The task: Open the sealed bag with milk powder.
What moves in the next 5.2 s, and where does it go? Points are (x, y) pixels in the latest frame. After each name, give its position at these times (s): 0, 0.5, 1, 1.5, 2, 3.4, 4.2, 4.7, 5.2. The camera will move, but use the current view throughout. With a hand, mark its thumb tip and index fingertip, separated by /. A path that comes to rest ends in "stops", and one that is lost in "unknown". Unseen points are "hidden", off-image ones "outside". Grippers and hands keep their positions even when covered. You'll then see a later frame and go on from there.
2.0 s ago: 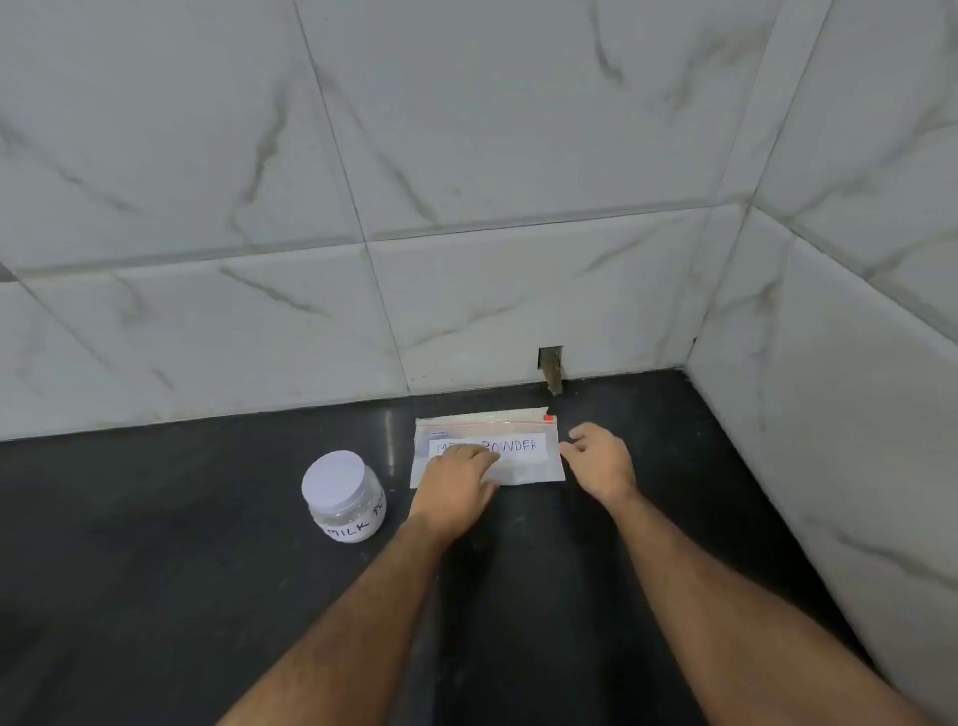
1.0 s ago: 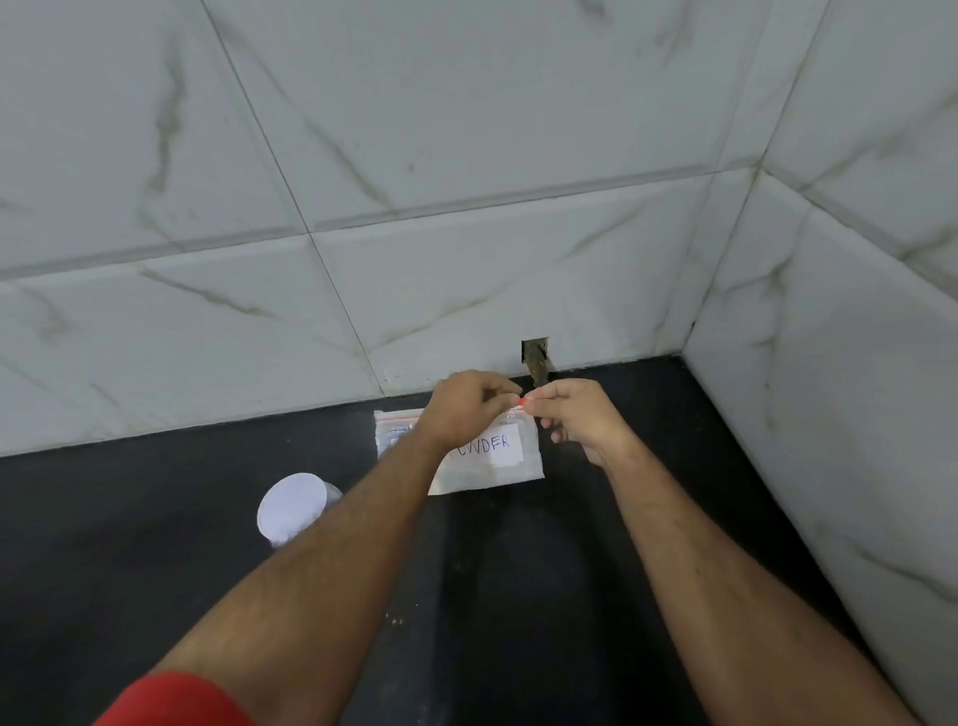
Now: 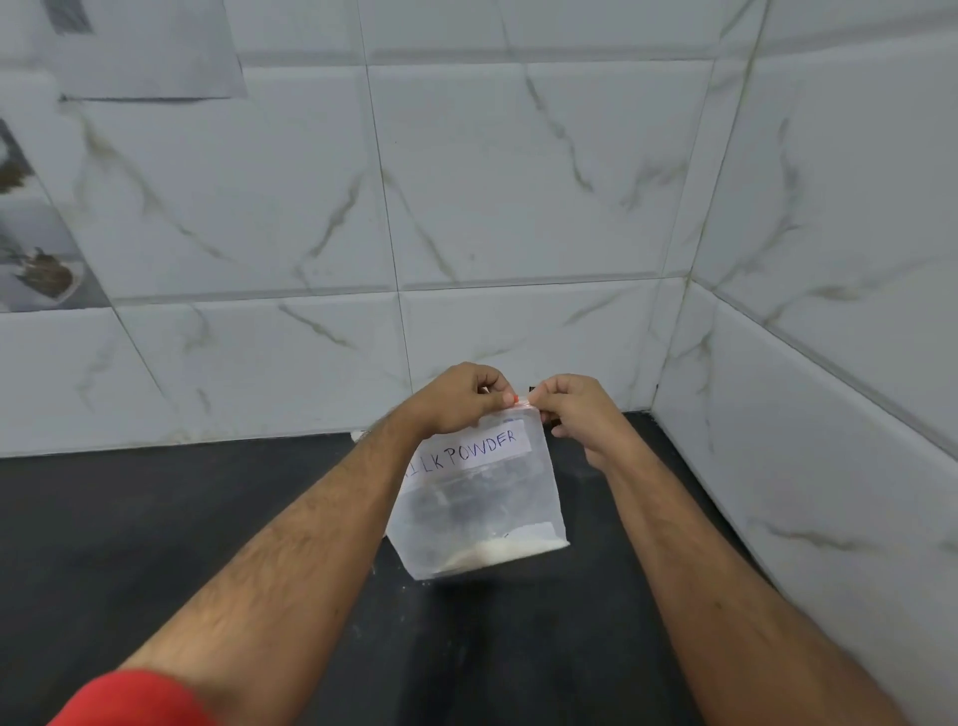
clear zip bag labelled milk powder: (479, 494) (488, 476) (487, 487) (486, 470) (487, 477) (499, 471) (514, 481) (504, 474) (527, 428)
left hand: (512, 398)/(509, 406) (508, 395)/(506, 403) (490, 401)/(489, 406) (461, 395)/(459, 401) (473, 400)/(467, 405) (480, 382)/(485, 412) (483, 419)/(476, 440) (434, 411)/(419, 425) (481, 365)/(464, 379)
right hand: (531, 399)/(531, 402) (533, 398)/(535, 398) (528, 404)/(530, 412) (541, 400)/(545, 410) (508, 412)/(512, 419) (513, 403)/(512, 413) (538, 423)/(538, 426) (567, 416)/(558, 424) (581, 368)/(568, 372)

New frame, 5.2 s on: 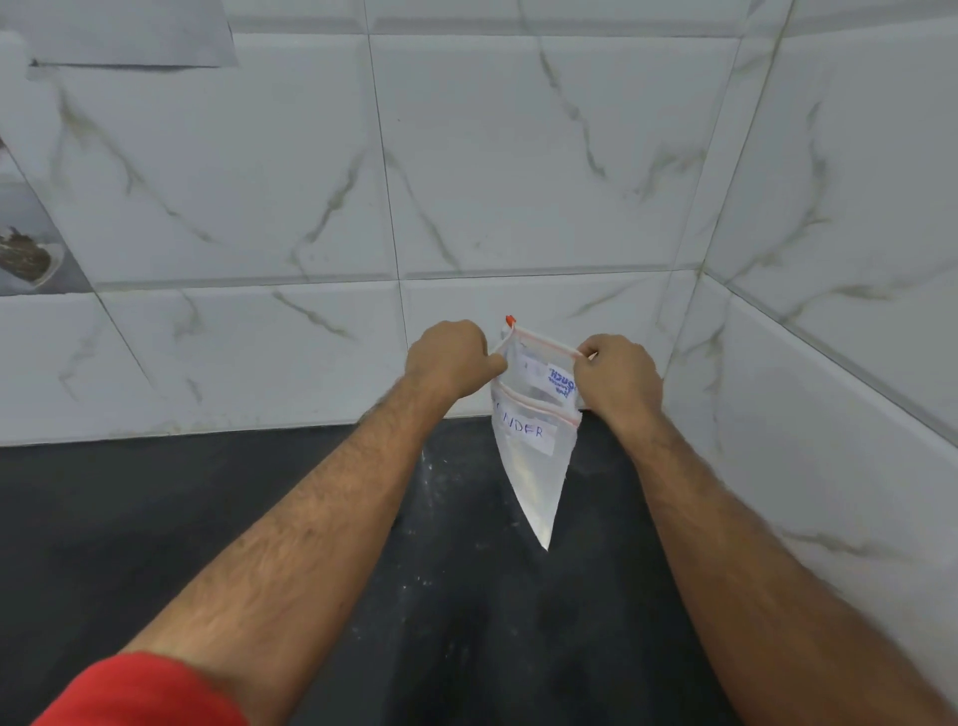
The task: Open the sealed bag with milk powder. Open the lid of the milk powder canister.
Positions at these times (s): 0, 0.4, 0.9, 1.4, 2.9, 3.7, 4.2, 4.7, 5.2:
clear zip bag labelled milk powder: (534, 427) (536, 448) (543, 476) (543, 480) (554, 477) stops
clear jar labelled milk powder: (355, 516) (355, 516) (355, 516) (355, 516) (362, 486) (379, 529) (380, 534) (389, 540) (405, 534)
white round jar lid: (359, 476) (359, 476) (359, 476) (359, 476) (351, 447) (383, 469) (384, 475) (386, 486) (401, 478)
left hand: (489, 361)/(470, 375) (490, 393)/(474, 409) (511, 422)/(490, 445) (481, 417)/(464, 434) (351, 469)/(357, 478) (408, 465)/(411, 450) (400, 453)/(401, 453) (410, 471)/(407, 448) (408, 482)/(402, 448)
right hand: (593, 366)/(579, 369) (594, 403)/(579, 406) (589, 432)/(580, 434) (537, 379)/(552, 355) (361, 515)/(396, 458) (373, 540)/(406, 498) (379, 542)/(416, 491) (388, 553)/(427, 493) (401, 548)/(444, 489)

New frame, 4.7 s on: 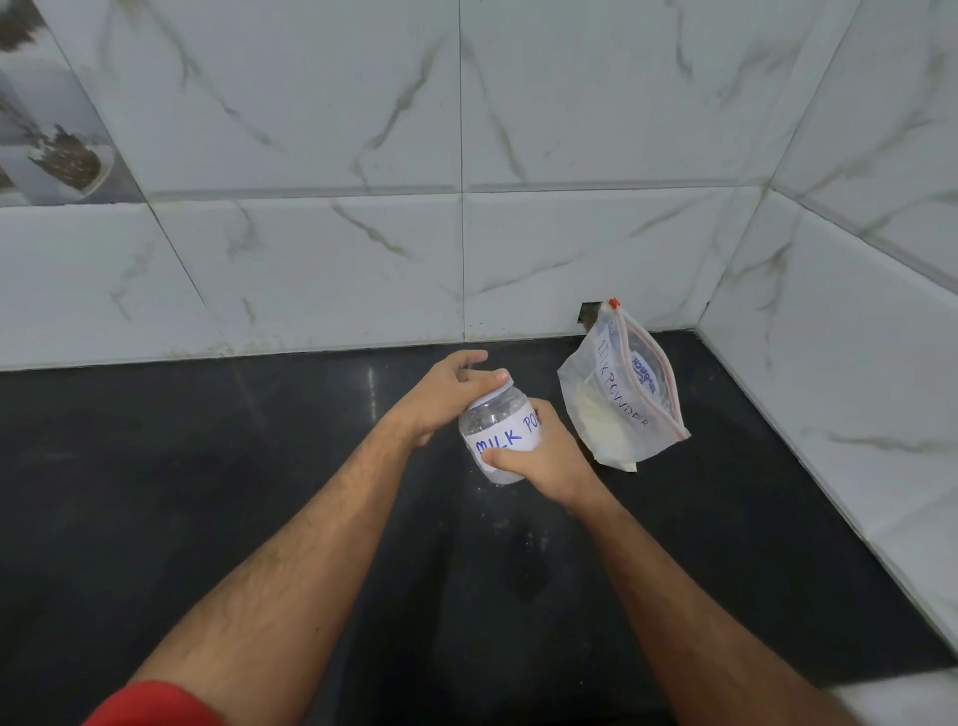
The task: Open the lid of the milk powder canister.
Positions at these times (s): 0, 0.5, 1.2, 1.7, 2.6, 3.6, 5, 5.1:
clear jar labelled milk powder: (501, 436) (515, 430) (508, 429) (517, 422) (493, 429) (473, 453) (444, 453) (444, 453)
white round jar lid: (488, 389) (501, 382) (497, 381) (503, 377) (450, 386) (354, 481) stops
left hand: (506, 377)/(491, 359) (503, 388)/(485, 360) (514, 380)/(500, 345) (500, 387)/(484, 349) (467, 366)/(472, 369) (343, 479)/(341, 469) (419, 377)/(426, 366) (462, 362)/(470, 351)
right hand: (483, 453)/(511, 401) (495, 449)/(526, 398) (485, 453)/(523, 393) (495, 446)/(534, 387) (471, 469)/(499, 411) (455, 495)/(487, 437) (530, 385)/(525, 371) (585, 342)/(575, 339)

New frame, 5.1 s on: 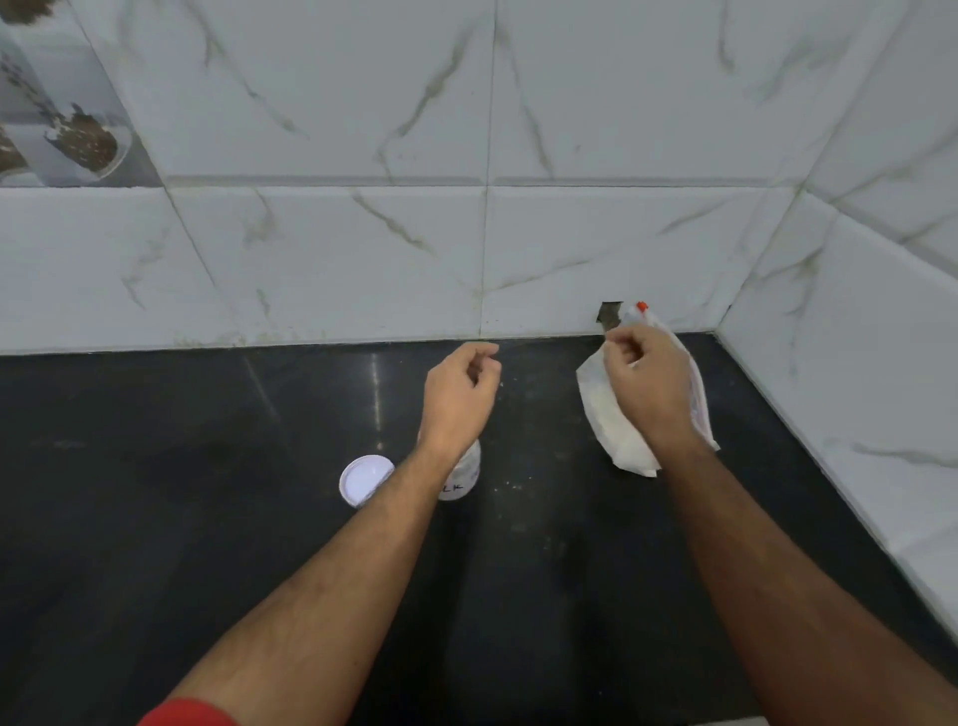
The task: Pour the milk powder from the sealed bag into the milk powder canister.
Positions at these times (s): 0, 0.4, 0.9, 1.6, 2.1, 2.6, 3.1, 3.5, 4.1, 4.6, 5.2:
clear zip bag labelled milk powder: (636, 401) (659, 397) (660, 383) (652, 371) (660, 386) (631, 397) (619, 406) (619, 369) (604, 348) (591, 320) (577, 327)
left hand: (488, 362)/(496, 350) (630, 356)/(622, 351) (637, 337)/(621, 331) (609, 307)/(603, 301) (669, 390)/(631, 352) (602, 369)/(579, 306) (603, 354)/(587, 352) (617, 308)/(607, 319) (566, 253)/(577, 260) (509, 303)/(516, 294) (489, 303)/(501, 316)
right hand: (616, 346)/(605, 341) (681, 352)/(699, 358) (689, 340)/(687, 353) (693, 285)/(665, 284) (684, 302)/(662, 306) (674, 323)/(652, 329) (684, 324)/(666, 324) (692, 326)/(664, 351) (652, 346)/(633, 344) (681, 276)/(684, 281) (671, 263)/(668, 268)

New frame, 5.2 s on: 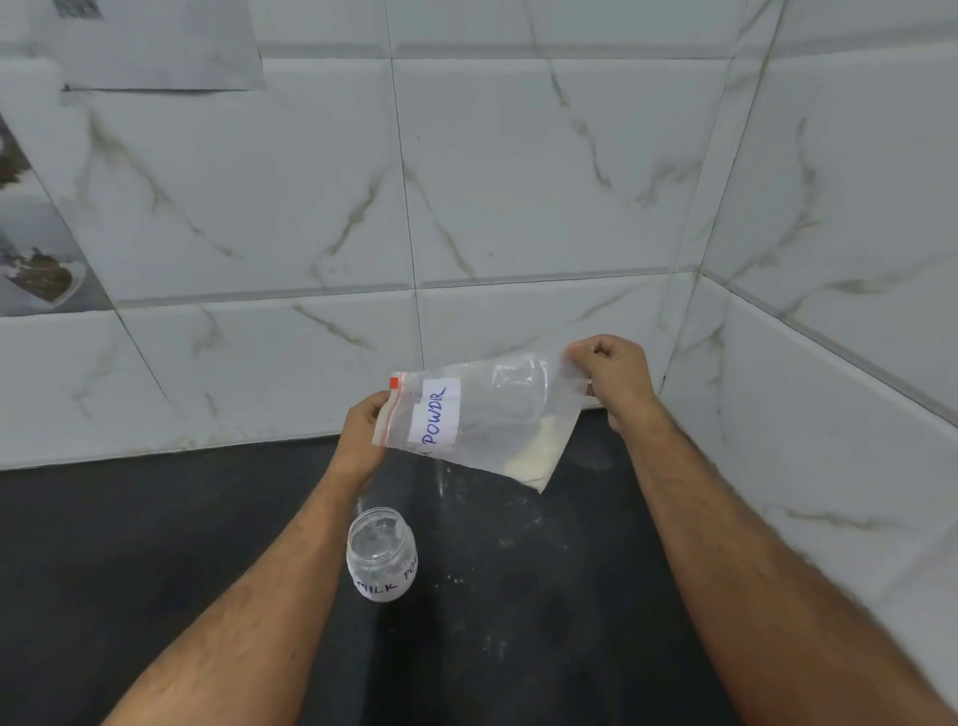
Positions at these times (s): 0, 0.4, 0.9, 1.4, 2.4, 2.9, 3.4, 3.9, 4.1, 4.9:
clear zip bag labelled milk powder: (486, 416) (487, 414) (498, 408) (509, 406) (505, 379) (452, 405) (422, 451) (401, 460) (391, 460) (392, 461)
left hand: (406, 399)/(417, 410) (407, 394)/(412, 407) (419, 388)/(429, 388) (433, 379)/(435, 379) (496, 315)/(484, 334) (393, 404)/(390, 396) (356, 490)/(350, 485) (360, 520)/(349, 529) (358, 534)/(349, 541) (362, 535)/(358, 535)
right hand: (569, 351)/(564, 357) (573, 351)/(569, 359) (592, 349)/(587, 360) (604, 359)/(593, 364) (538, 456)/(452, 462) (541, 413)/(509, 410) (499, 406)/(489, 406) (469, 396)/(470, 389) (452, 394)/(451, 386) (501, 371)/(473, 384)

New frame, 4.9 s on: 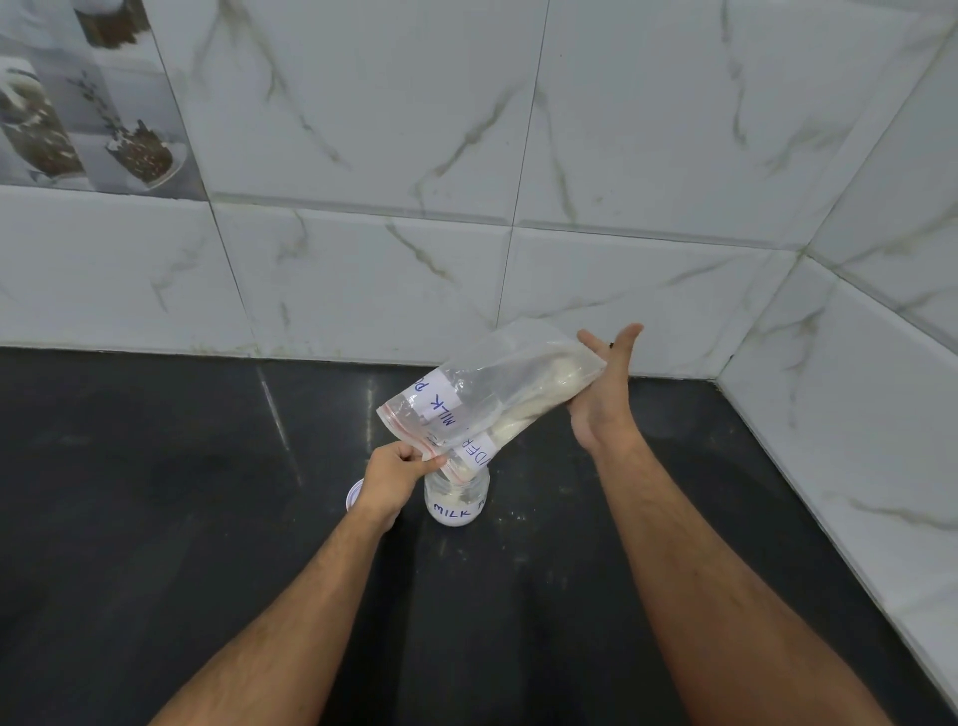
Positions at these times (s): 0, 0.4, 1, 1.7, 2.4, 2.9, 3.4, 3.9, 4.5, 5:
clear zip bag labelled milk powder: (488, 395) (479, 393) (471, 395) (465, 394) (464, 392) (461, 380) (463, 375) (464, 378) (489, 381) (525, 374)
left hand: (443, 461)/(436, 461) (442, 461)/(441, 449) (442, 462)/(441, 445) (443, 462)/(440, 439) (442, 461)/(441, 446) (441, 454)/(437, 437) (446, 449)/(440, 429) (441, 451)/(432, 430) (449, 469)/(443, 441) (430, 409)/(416, 394)
right hand: (635, 320)/(580, 332) (562, 324)/(540, 330) (545, 321)/(533, 316) (550, 308)/(554, 295) (522, 339)/(497, 342) (508, 362)/(491, 355) (486, 377)/(471, 362) (494, 381)/(473, 377) (518, 387)/(496, 385) (568, 385)/(540, 386)

